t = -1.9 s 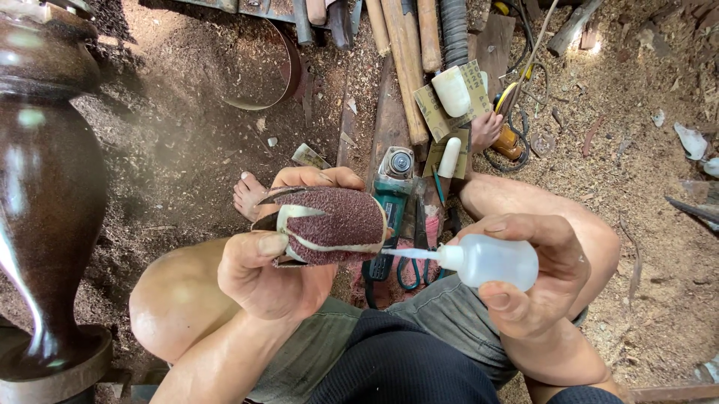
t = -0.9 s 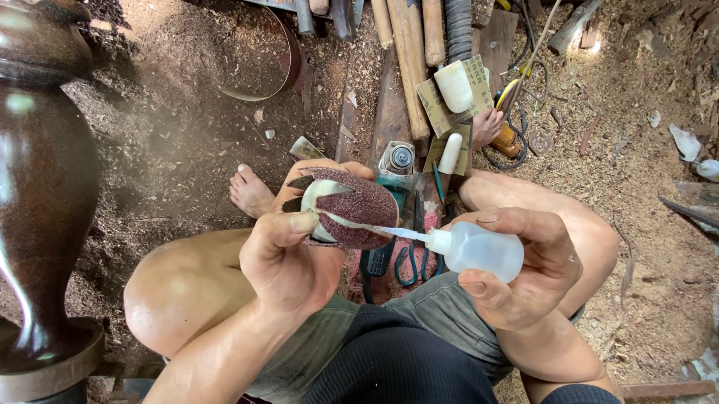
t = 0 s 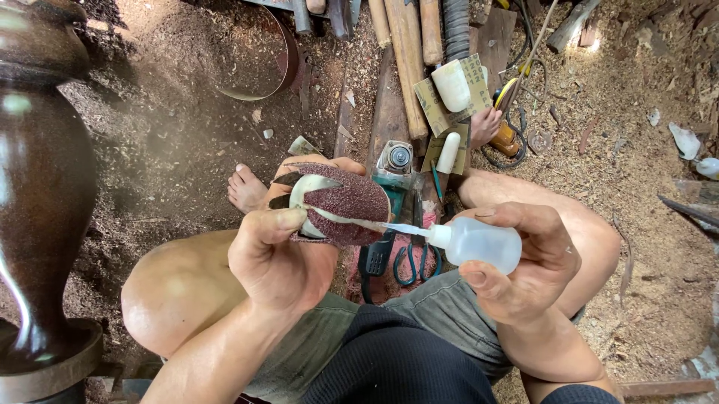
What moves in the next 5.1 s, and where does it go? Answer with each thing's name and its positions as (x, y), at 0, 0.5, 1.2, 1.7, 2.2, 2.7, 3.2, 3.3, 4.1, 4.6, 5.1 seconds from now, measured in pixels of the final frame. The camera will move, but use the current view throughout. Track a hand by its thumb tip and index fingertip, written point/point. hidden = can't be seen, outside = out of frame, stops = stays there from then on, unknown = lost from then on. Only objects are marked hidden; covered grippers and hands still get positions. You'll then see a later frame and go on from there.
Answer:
maroon sandpaper-wrapped sanding head: (339, 205) (327, 195) (345, 203) (358, 197) (377, 206) (410, 220) (406, 226) (404, 228) (411, 240) (435, 248) (419, 240)
small translucent glue bottle: (477, 245) (477, 162) (429, 171) (420, 229) (422, 246) hidden hidden hidden hidden hidden hidden
left hand: (288, 218)/(327, 164) (285, 212)/(310, 152) (330, 220)/(344, 165) (338, 207)/(351, 157) (367, 222)/(375, 169) (376, 268)/(380, 173) (397, 267)/(399, 253) (390, 272)/(394, 258) (412, 278)/(373, 210) (415, 297)/(395, 225) (419, 286)/(405, 200)
right hand: (472, 272)/(494, 223) (473, 178)/(498, 140) (415, 183)/(420, 146) (425, 234)/(412, 216) (432, 210)/(444, 158) (400, 245)/(418, 186) (416, 242)/(420, 196) (416, 247)/(415, 194) (406, 260)/(421, 208) (414, 289)/(433, 210) (411, 284)/(414, 204)

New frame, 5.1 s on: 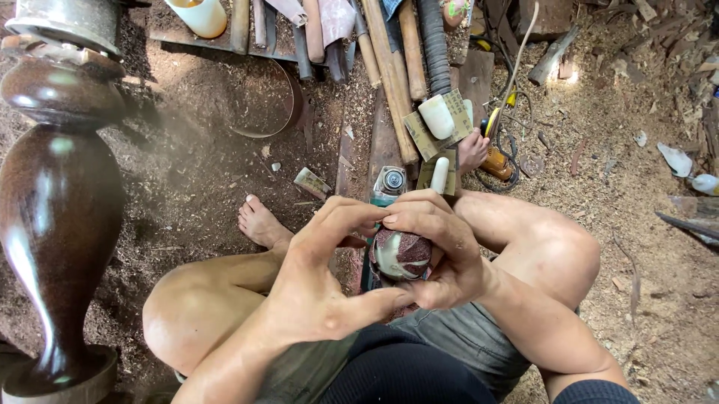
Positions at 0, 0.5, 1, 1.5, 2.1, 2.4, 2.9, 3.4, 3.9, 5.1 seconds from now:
maroon sandpaper-wrapped sanding head: (401, 252) (398, 267) (398, 243) (413, 306) (421, 310) (413, 294) (414, 273) (416, 298) (394, 320) (455, 347)
teal-handled scissors: (417, 281) (417, 281) (417, 281) hidden hidden hidden hidden (429, 256) (464, 264) (455, 350)
left hand: (402, 295)/(386, 216) (390, 297)/(376, 237) (396, 266)/(380, 228) (410, 332)/(388, 276) (411, 338)/(404, 295) (414, 327)/(397, 273) (413, 323)/(407, 231) (416, 356)/(395, 247) (398, 341)/(385, 299) (441, 374)/(456, 353)
right hand: (397, 295)/(394, 220) (402, 318)/(386, 232) (434, 284)/(394, 207) (414, 343)/(406, 267) (408, 330)/(431, 285) (410, 326)/(425, 260) (422, 328)/(434, 235) (407, 286)/(428, 256) (454, 296)/(468, 258) (444, 380)/(479, 310)

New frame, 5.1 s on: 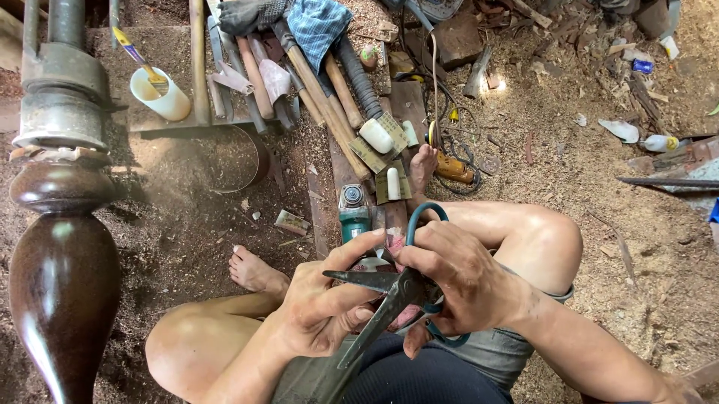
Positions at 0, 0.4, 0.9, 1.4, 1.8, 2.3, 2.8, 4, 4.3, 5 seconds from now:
maroon sandpaper-wrapped sanding head: (382, 286) (379, 296) (309, 266) (299, 264) (326, 255) (265, 261) (244, 267) (261, 266) (263, 266) (264, 272)
small translucent glue bottle: hidden hidden (390, 257) (390, 257) (395, 262) (396, 233) (358, 252) (347, 256) (348, 258) (357, 264)
teal-handled scissors: (395, 297) (403, 284) (428, 271) (403, 234) (397, 228) stops
left hand: (376, 311)/(384, 290) (382, 318)/(383, 293) (310, 321)/(242, 226) (292, 311)/(266, 225) (334, 306)/(302, 232) (282, 293)/(289, 258) (261, 288)/(274, 256) (266, 290)/(279, 250) (275, 286)/(282, 250) (278, 296)/(285, 257)
right hand: (401, 333)/(402, 255) (408, 334)/(409, 259) (417, 275)/(438, 261) (404, 248)/(402, 223) (405, 269)/(385, 251) (408, 259)/(396, 222) (381, 290)/(375, 237) (354, 288)/(352, 242) (355, 290)/(351, 243) (360, 292)/(352, 248)

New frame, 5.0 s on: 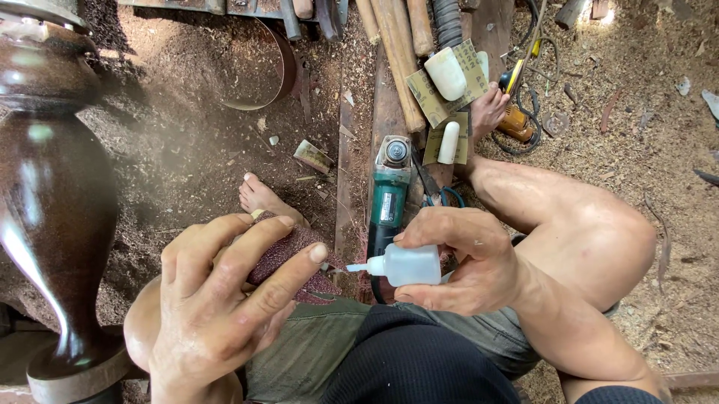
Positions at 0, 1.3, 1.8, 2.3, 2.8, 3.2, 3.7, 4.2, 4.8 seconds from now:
maroon sandpaper-wrapped sanding head: (289, 259) (288, 258) (332, 242) (367, 220) (367, 227) (373, 244) (373, 265) (379, 289) (383, 260)
small translucent glue bottle: (407, 265) (414, 226) (403, 253) hidden hidden hidden hidden hidden hidden
left hand: (301, 286)/(320, 251) (296, 340)/(260, 206) (303, 273)/(323, 181) (351, 264)/(321, 166) (363, 259)/(347, 188) (372, 270)/(352, 209) (371, 294)/(351, 236) (386, 315)/(363, 263) (412, 307)/(380, 224)
right hand: (401, 296)/(403, 242) (421, 233)/(411, 218) (437, 221)/(428, 154) (401, 256)/(379, 169) (392, 279)/(392, 190) (390, 281)/(385, 203) (387, 303)/(390, 223) (400, 313)/(391, 249) (406, 257)/(390, 216)

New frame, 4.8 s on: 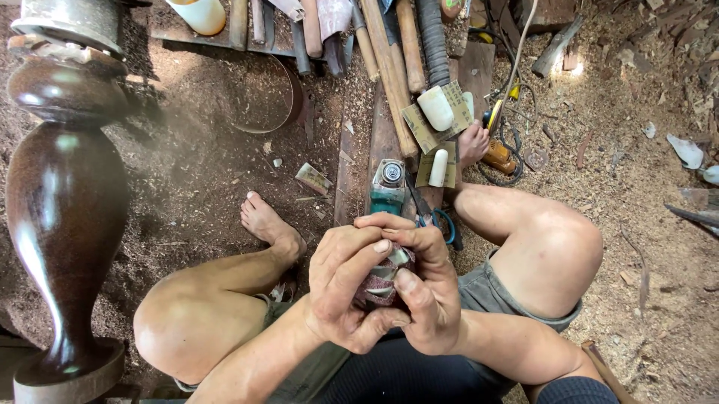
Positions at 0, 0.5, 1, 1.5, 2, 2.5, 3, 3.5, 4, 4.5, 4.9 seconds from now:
maroon sandpaper-wrapped sanding head: (384, 277) (379, 273) (384, 273) (379, 269) (372, 278) (384, 299) (386, 267) (390, 271) (389, 270) (391, 265) (353, 252)
left hand: (410, 321)/(383, 244) (397, 295)/(383, 243) (403, 301)/(385, 249) (405, 327)/(379, 242) (373, 309)/(373, 246) (373, 376)/(383, 256) (366, 313)/(362, 210) (385, 311)/(362, 221) (385, 305)/(356, 225) (392, 313)/(363, 204) (361, 293)/(341, 219)
right hand: (404, 275)/(391, 238) (399, 269)/(391, 235) (407, 271)/(392, 235) (396, 268)/(389, 240) (412, 293)/(392, 243) (427, 307)/(391, 256) (424, 287)/(376, 215) (434, 294)/(367, 220) (424, 284)/(361, 226) (477, 236)/(436, 154) (452, 247)/(432, 217)

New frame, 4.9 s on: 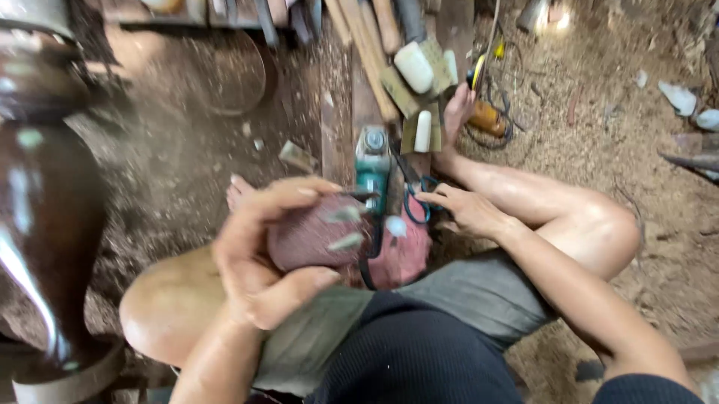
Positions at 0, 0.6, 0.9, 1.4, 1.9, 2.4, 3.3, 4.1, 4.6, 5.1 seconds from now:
maroon sandpaper-wrapped sanding head: (318, 233) (298, 262) (291, 252) (302, 251) (305, 251) (309, 248) (325, 247) (305, 219) (322, 261) (323, 281)
small translucent glue bottle: (395, 227) (362, 258) (328, 315) (362, 284) (359, 287) (363, 288) (366, 295) (297, 261) (389, 273) (397, 263)
left hand: (331, 273)/(303, 201) (292, 303)/(301, 233) (279, 285)/(300, 220) (297, 273)/(304, 217) (302, 269)/(308, 218) (307, 266)/(310, 217) (320, 258)/(329, 214) (296, 258)/(306, 162) (327, 313)/(334, 208) (332, 321)/(327, 238)
right hand: (441, 226)/(418, 197) (409, 247)/(399, 226) (418, 299)/(432, 244) (412, 306)/(426, 235) (407, 299)/(431, 242) (411, 302)/(433, 238) (411, 295)/(430, 235) (402, 235)/(390, 218) (407, 253)/(386, 246) (414, 250)/(388, 234)

